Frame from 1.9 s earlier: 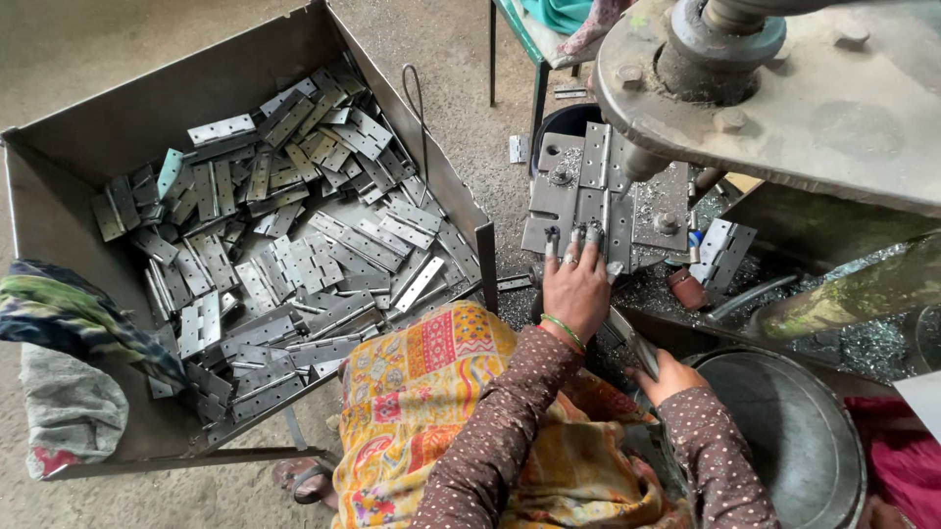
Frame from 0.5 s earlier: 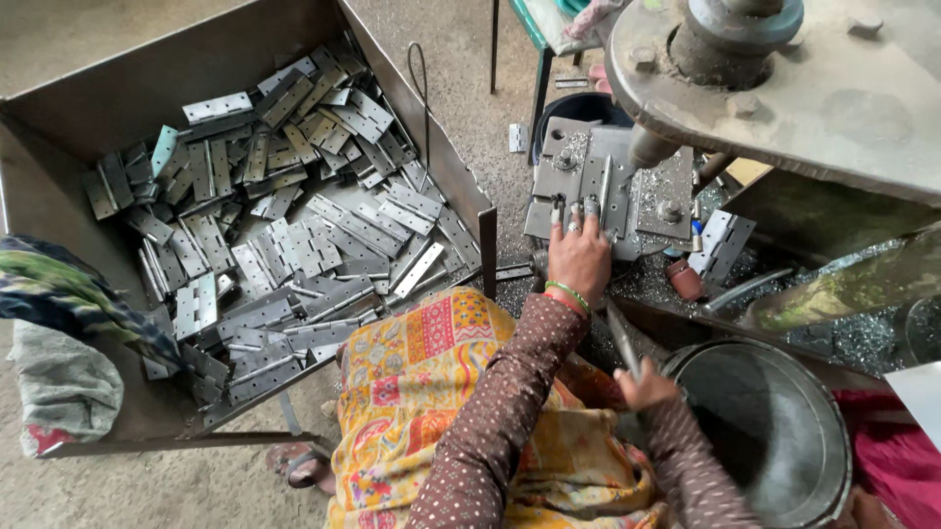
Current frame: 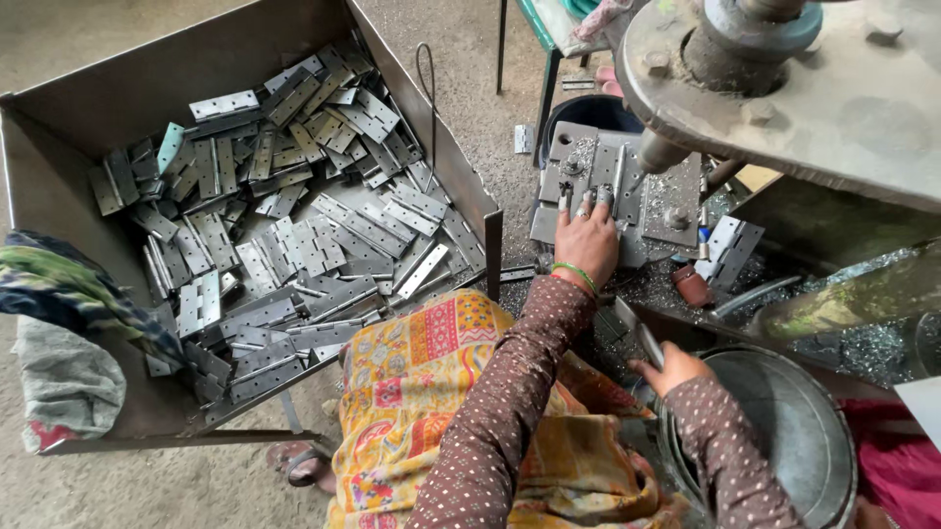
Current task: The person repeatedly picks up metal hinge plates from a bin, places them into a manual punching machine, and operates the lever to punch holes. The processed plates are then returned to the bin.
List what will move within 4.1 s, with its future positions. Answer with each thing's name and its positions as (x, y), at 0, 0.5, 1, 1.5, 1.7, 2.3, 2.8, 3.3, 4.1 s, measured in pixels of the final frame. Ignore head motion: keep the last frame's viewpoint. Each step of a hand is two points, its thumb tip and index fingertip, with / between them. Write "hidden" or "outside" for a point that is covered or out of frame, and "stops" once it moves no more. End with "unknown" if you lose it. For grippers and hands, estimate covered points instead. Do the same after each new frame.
metal machine lever handle: (643, 335) (642, 336) (641, 350) (628, 346) (641, 333) (643, 337) (646, 343) (644, 343) (626, 359)
steel hinge plate: (617, 181) (619, 180) (623, 182) (617, 154) (618, 189) (635, 219) (591, 214) (622, 215) (616, 204)
left hand: (608, 236)/(605, 233) (609, 230)/(605, 228) (610, 230)/(608, 228) (603, 203)/(599, 211) (611, 249)/(603, 252) (640, 235)/(635, 233) (590, 230)/(554, 207) (617, 260)/(607, 239) (610, 246)/(603, 233)
right hand: (635, 368)/(663, 363) (631, 367)/(659, 361) (630, 374)/(655, 368) (622, 374)/(644, 375) (631, 358)/(658, 359) (633, 363)/(659, 360) (638, 364)/(662, 361) (634, 373)/(661, 368) (618, 379)/(642, 371)

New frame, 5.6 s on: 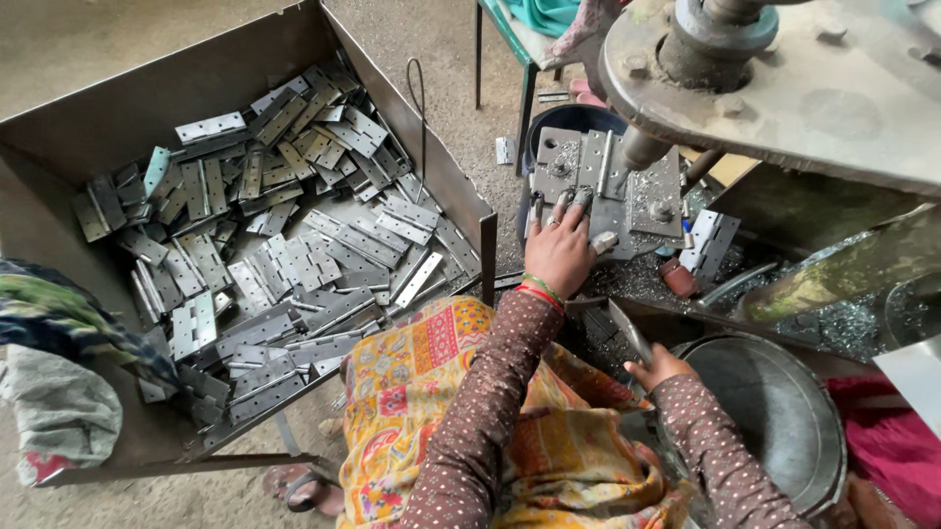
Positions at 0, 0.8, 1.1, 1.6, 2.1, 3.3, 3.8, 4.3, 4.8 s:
metal machine lever handle: (634, 336) (649, 316) (648, 323) (648, 323) (648, 323) (699, 336) (662, 311) (649, 314) (646, 317)
steel hinge plate: hidden hidden hidden hidden hidden (400, 253) (413, 272) (595, 247) (601, 240)
left hand: (595, 244)/(584, 222) (531, 300)/(581, 280) (553, 359)/(579, 302) (549, 398)/(562, 332) (540, 408)/(539, 347) (387, 232)/(355, 213) (392, 282)/(377, 266) (579, 262)/(571, 240) (601, 289)/(576, 254)
right hand: (626, 365)/(652, 361) (650, 340)/(670, 313) (608, 378)/(593, 348) (566, 398)/(564, 371) (553, 415)/(551, 400) (716, 357)/(733, 355) (673, 346)/(706, 355) (637, 332)/(668, 340) (633, 336)/(666, 340)

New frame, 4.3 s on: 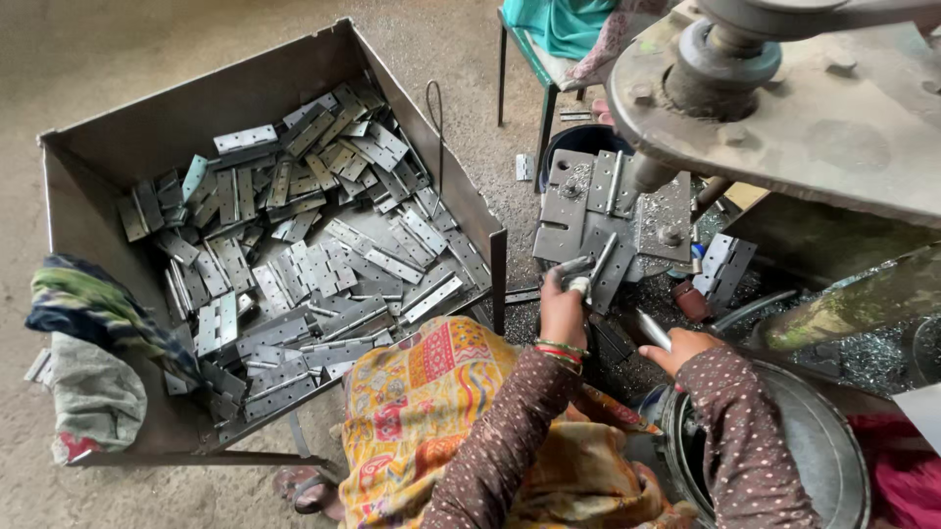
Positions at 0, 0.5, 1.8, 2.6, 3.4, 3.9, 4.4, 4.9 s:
metal machine lever handle: (654, 332) (653, 334) (637, 357) (628, 361) (640, 334) (644, 344) (647, 331) (645, 341)
steel hinge plate: (603, 264) (610, 256) (609, 215) (618, 196) (611, 200) (633, 257) (602, 230) (614, 230)
left hand: (586, 278)/(580, 257) (608, 306)/(583, 271) (600, 257)/(599, 242) (606, 248)/(607, 239) (598, 265)/(598, 264) (624, 280)/(620, 277) (603, 261)/(566, 232) (612, 277)/(603, 254)
right hand: (642, 350)/(673, 359) (639, 353)/(672, 360) (633, 385)/(656, 378) (623, 401)/(647, 390) (644, 358)/(668, 345) (653, 350)/(681, 335) (658, 353)/(681, 337) (642, 368)/(669, 347)

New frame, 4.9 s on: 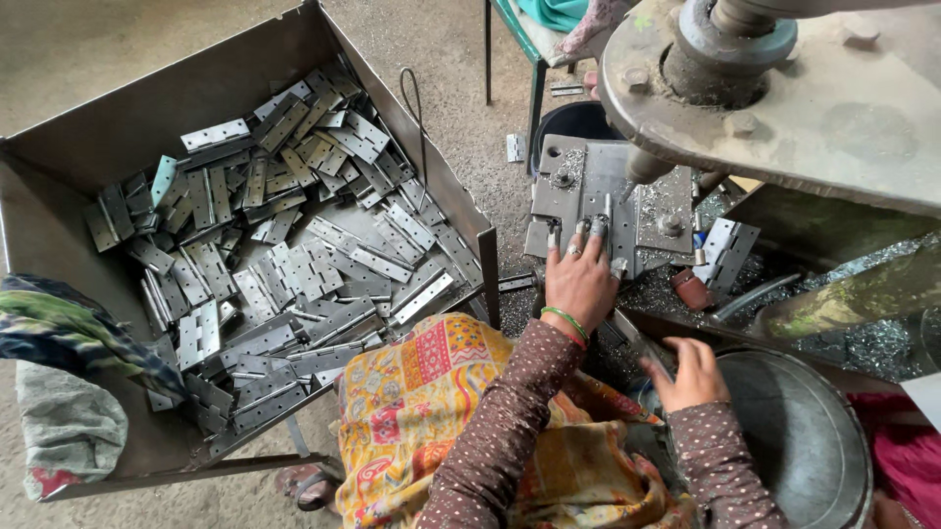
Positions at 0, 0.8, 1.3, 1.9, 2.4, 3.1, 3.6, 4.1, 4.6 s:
metal machine lever handle: (644, 347) (625, 363) (637, 343) (639, 332) (639, 332) (648, 334) (639, 346) (639, 352) (655, 339)
steel hinge plate: (609, 228) (602, 209) (595, 217) (595, 217) (595, 217) (607, 194) (608, 185) (612, 161) (626, 168)
left hand: (609, 275)/(599, 251) (601, 272)/(592, 251) (614, 355)/(597, 301) (602, 347)/(618, 302) (584, 338)/(597, 299) (595, 237)/(595, 233) (591, 226)/(595, 223) (600, 227)/(602, 226) (409, 274)/(381, 252)
right hand: (644, 366)/(671, 343) (623, 385)/(645, 381) (635, 377)/(662, 367) (626, 383)/(638, 345) (615, 381)/(628, 362) (644, 360)/(672, 358) (637, 376)/(659, 369) (641, 387)/(660, 385) (701, 344)/(720, 336)

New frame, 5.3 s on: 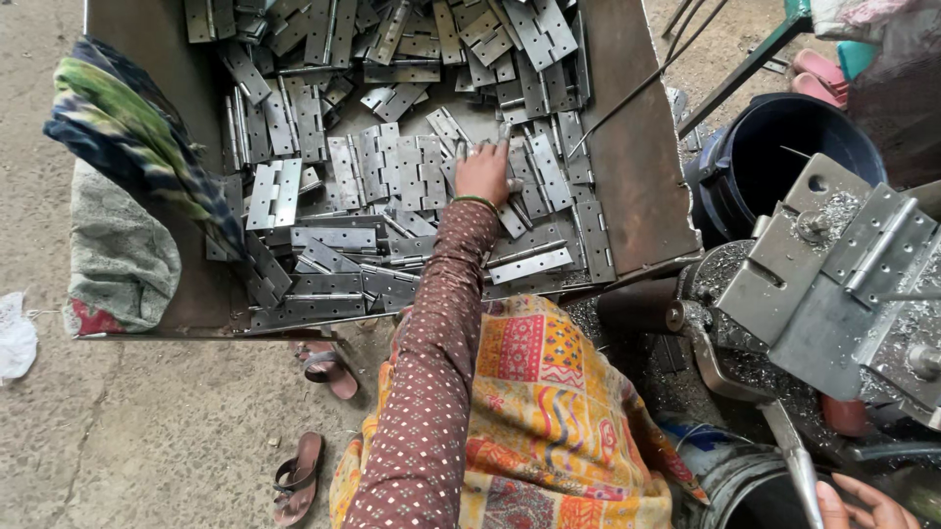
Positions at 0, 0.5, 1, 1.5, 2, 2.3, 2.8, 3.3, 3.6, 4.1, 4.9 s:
metal machine lever handle: (795, 458) (813, 463) (856, 527) outside outside outside outside (777, 465) (764, 459) (807, 463) (752, 459)
steel hinge plate: (503, 203) (522, 242) (674, 237) (678, 270) (737, 298) (837, 365) (850, 331) (848, 323) (855, 319) (851, 301) (858, 291)
left hand: (509, 175)/(503, 141) (495, 227)/(485, 200) (600, 258)/(590, 226) (630, 270)/(611, 251) (675, 309)/(658, 283) (773, 396)/(758, 344) (807, 376)/(813, 342) (806, 368)/(813, 342) (805, 363)/(808, 338) (798, 356)/(807, 330) (805, 341)/(806, 323)
right hand: (823, 474)/(847, 482) (827, 479)/(847, 477) (830, 492)/(848, 484) (825, 490)/(837, 482) (817, 481)/(831, 475) (822, 485)/(832, 476) (792, 475)/(819, 467) (712, 455)/(754, 443) (710, 447)/(742, 446) (743, 450)/(778, 458) (702, 444)/(726, 445)

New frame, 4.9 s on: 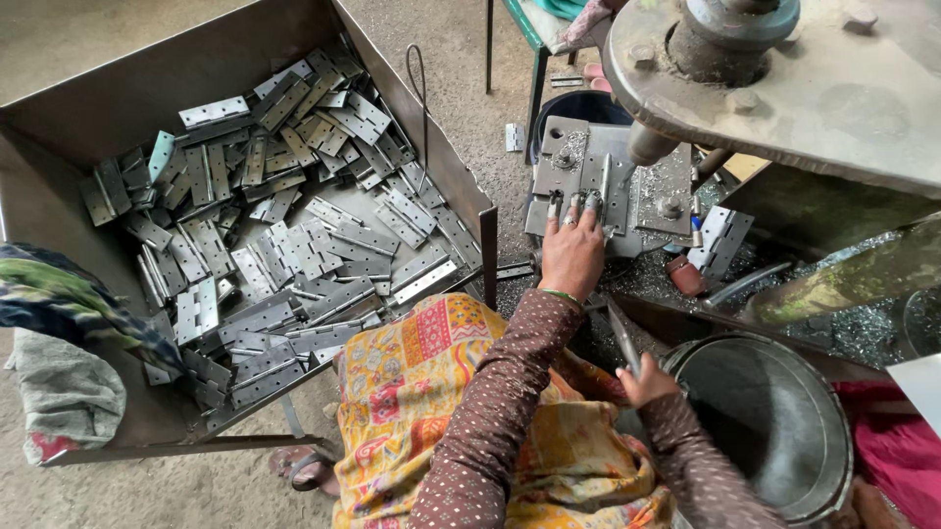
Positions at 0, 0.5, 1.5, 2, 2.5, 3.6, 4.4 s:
metal machine lever handle: (625, 344) (636, 333) (644, 331) (667, 345) hidden (632, 366) (631, 367)
steel hinge plate: (604, 191) (615, 177) (616, 174) (660, 267) (605, 210) (609, 236) (610, 214)
left hand: (595, 237)/(594, 227) (603, 220)/(602, 215) (603, 229)/(603, 232) (642, 291)/(641, 279) (607, 252)/(595, 241) (604, 269)/(597, 254) (603, 260)/(598, 250)
right hand: (618, 365)/(640, 359) (629, 364)/(655, 357) (648, 353)/(668, 348) (663, 343)/(685, 330) unknown

